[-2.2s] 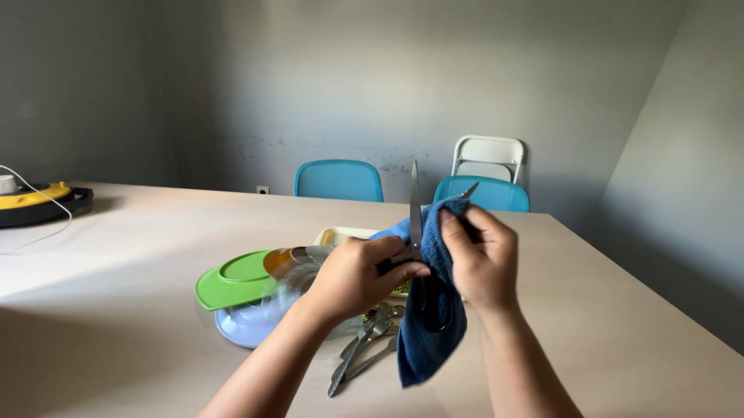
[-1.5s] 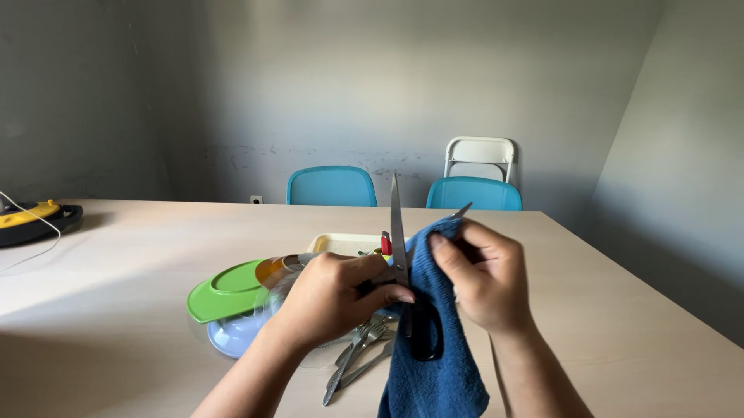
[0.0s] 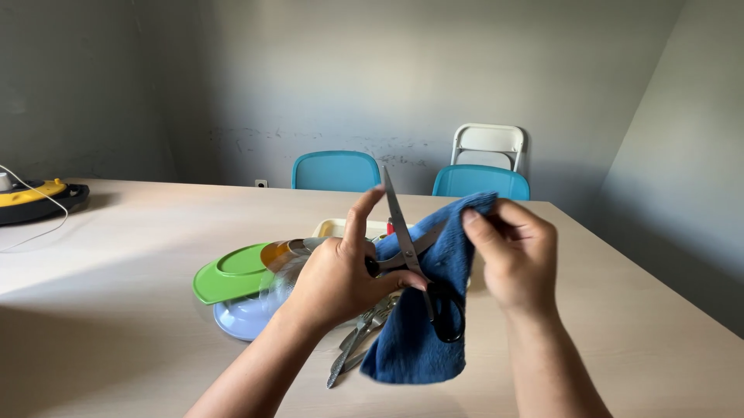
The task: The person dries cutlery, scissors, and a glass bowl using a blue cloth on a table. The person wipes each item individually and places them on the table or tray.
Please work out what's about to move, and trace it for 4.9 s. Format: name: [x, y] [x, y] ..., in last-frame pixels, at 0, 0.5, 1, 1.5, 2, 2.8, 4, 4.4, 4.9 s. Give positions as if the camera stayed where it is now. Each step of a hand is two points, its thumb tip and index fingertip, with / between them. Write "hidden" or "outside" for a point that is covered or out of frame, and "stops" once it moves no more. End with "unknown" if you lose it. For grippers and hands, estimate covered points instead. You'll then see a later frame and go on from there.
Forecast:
black-handled scissors: [408, 254] [405, 257] [399, 246] [402, 250] [411, 255] [418, 255] [416, 254] [405, 253] [427, 256]
blue cloth: [424, 296] [436, 315] [434, 302] [422, 303] [430, 309] [444, 298] [411, 298] [436, 308] [483, 284]
left hand: [425, 288]/[378, 193] [416, 290]/[385, 191] [419, 278]/[371, 183] [419, 283]/[379, 192] [425, 286]/[386, 195] [433, 287]/[394, 200] [430, 282]/[392, 199] [423, 277]/[388, 195] [417, 278]/[414, 204]
right hand: [467, 215]/[471, 234] [457, 221]/[456, 232] [446, 220]/[446, 220] [418, 233]/[416, 210] [435, 222]/[435, 216] [448, 220]/[450, 209] [438, 222]/[440, 214] [415, 231]/[421, 238] [484, 201]/[486, 200]

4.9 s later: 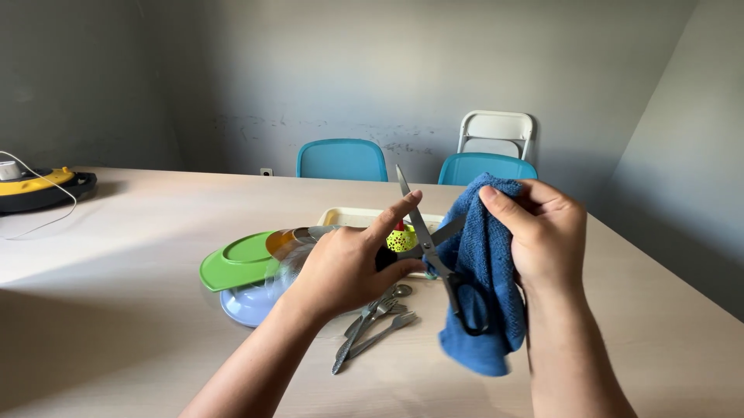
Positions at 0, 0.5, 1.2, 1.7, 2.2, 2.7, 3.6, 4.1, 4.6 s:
black-handled scissors: [427, 245] [431, 236] [433, 231] [411, 229] [411, 221] [402, 218] [452, 198] [421, 213] [437, 214]
blue cloth: [484, 273] [462, 280] [463, 270] [465, 269] [449, 251] [430, 269] [475, 254] [431, 289] [457, 275]
left hand: [417, 268]/[414, 192] [410, 246]/[434, 219] [420, 279]/[422, 220] [413, 261]/[405, 231] [366, 239]/[408, 242] [353, 238]/[399, 242] [417, 255]/[414, 221] [409, 257]/[409, 206] [423, 262]/[395, 211]
right hand: [485, 189]/[487, 188] [486, 177]/[500, 181] [496, 177]/[506, 184] [488, 176]/[498, 179] [461, 180]/[478, 204] [422, 213]/[432, 209] [473, 179]/[524, 177] [437, 199]/[482, 190] [479, 183]/[531, 171]

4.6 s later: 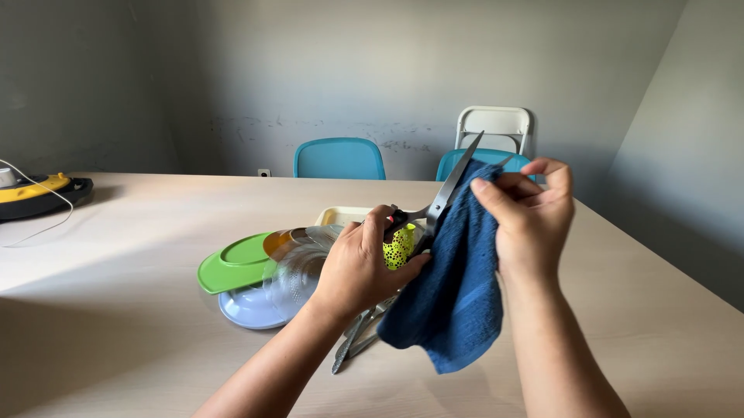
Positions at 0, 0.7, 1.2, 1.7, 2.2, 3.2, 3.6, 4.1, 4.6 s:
black-handled scissors: [434, 211] [426, 214] [424, 213] [425, 214] [416, 212] [416, 210] [422, 209] [418, 207] [425, 213]
blue cloth: [455, 273] [442, 269] [440, 263] [442, 272] [428, 280] [443, 287] [455, 268] [442, 274] [440, 286]
left hand: [420, 260]/[391, 210] [422, 260]/[388, 211] [424, 260]/[387, 212] [424, 258]/[386, 213] [419, 254]/[379, 209] [417, 252]/[382, 206] [418, 253]/[385, 207] [410, 249]/[379, 206] [417, 253]/[388, 211]
right hand: [475, 180]/[527, 167] [473, 181]/[518, 168] [464, 185]/[509, 166] [457, 191]/[504, 158] [443, 195]/[489, 161] [418, 211]/[458, 166] [472, 188]/[515, 152] [456, 190]/[489, 157] [442, 194]/[485, 160]

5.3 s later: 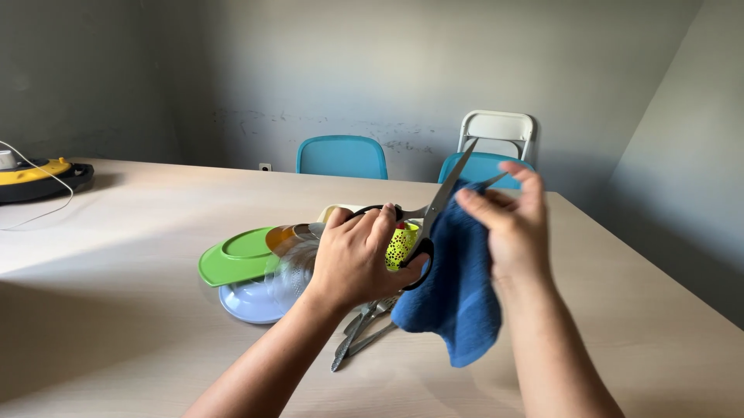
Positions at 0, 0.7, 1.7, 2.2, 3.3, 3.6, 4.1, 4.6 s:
black-handled scissors: [430, 214] [417, 206] [428, 212] [422, 209] [422, 210] [423, 209] [423, 212] [398, 195]
blue cloth: [457, 276] [535, 238] [457, 264] [445, 282] [447, 275] [450, 284] [457, 277] [443, 279]
left hand: [423, 255]/[395, 210] [395, 220]/[388, 225] [369, 213]/[415, 214] [364, 211]/[409, 204] [369, 212]/[409, 204] [370, 213]/[409, 205] [372, 212]/[410, 206] [388, 225]/[391, 198]
right hand: [463, 192]/[505, 165] [560, 167]/[582, 162] [475, 179]/[486, 170] [459, 190]/[460, 188] [455, 194]/[454, 197] [457, 192]/[455, 196] [469, 187]/[466, 193] [467, 200]/[477, 183]

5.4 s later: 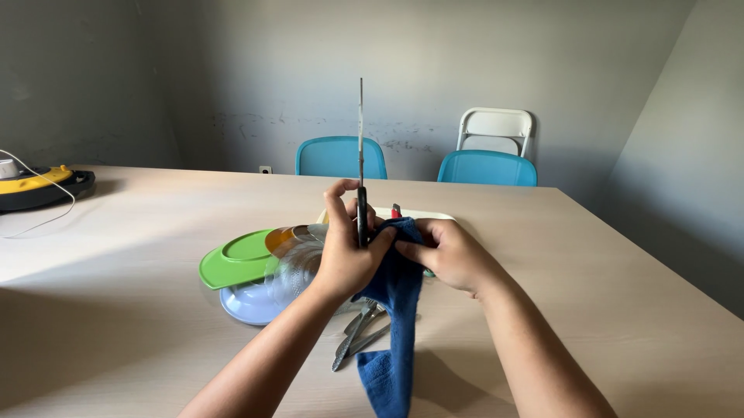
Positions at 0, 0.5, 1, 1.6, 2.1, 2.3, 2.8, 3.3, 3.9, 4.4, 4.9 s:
black-handled scissors: [362, 180] [407, 203] [420, 212] [432, 214] [434, 214] [423, 208] [422, 207] [426, 217] [356, 344] [319, 328] [374, 329]
blue cloth: [396, 304] [443, 274] [426, 255] [431, 265] [459, 264] [440, 268] [441, 277] [482, 237] [481, 241] [495, 247] [469, 250]
left hand: [387, 231]/[357, 187] [409, 271]/[399, 207] [405, 261]/[409, 219] [415, 263]/[410, 209] [414, 265]/[410, 208] [410, 257]/[404, 203] [411, 256]/[398, 199] [413, 263]/[402, 208] [343, 357]/[360, 324] [349, 335]/[327, 329] [363, 339]/[385, 280]
right hand: [398, 245]/[391, 238] [460, 188]/[460, 190] [460, 199]/[457, 178] [454, 194]/[455, 192] [479, 176]/[479, 172] [441, 193]/[443, 191] [445, 188]/[447, 189] [540, 164]/[539, 163] [531, 167]/[526, 159] [522, 166]/[512, 163] [500, 170]/[497, 166]

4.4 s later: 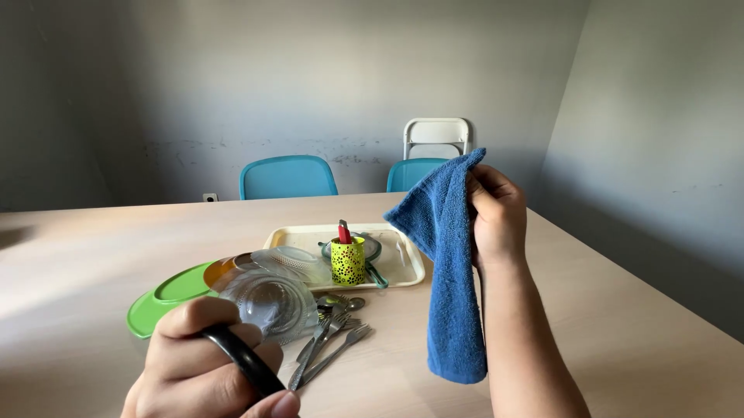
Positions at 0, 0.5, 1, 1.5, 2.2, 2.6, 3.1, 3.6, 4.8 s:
black-handled scissors: [258, 381] [317, 374] [356, 282] [346, 272] [342, 263] [350, 280] [355, 281] [360, 279] [343, 263]
blue cloth: [450, 258] [424, 264] [398, 286] [376, 314] [394, 310] [383, 323] [384, 324] [390, 319] [375, 303]
left hand: [290, 385]/[270, 379] [308, 387]/[326, 318] [327, 308]/[334, 261] [321, 297]/[345, 239] [308, 279]/[329, 223] [334, 300]/[364, 242] [339, 309]/[362, 259] [342, 313]/[350, 260] [326, 284]/[335, 247]
right hand: [467, 175]/[457, 173] [446, 181]/[441, 178] [389, 226]/[382, 216] [356, 284]/[360, 264] [385, 273]/[380, 265] [352, 280]/[357, 281] [359, 283]/[362, 287] [370, 285]/[368, 282] [355, 277]/[354, 261]

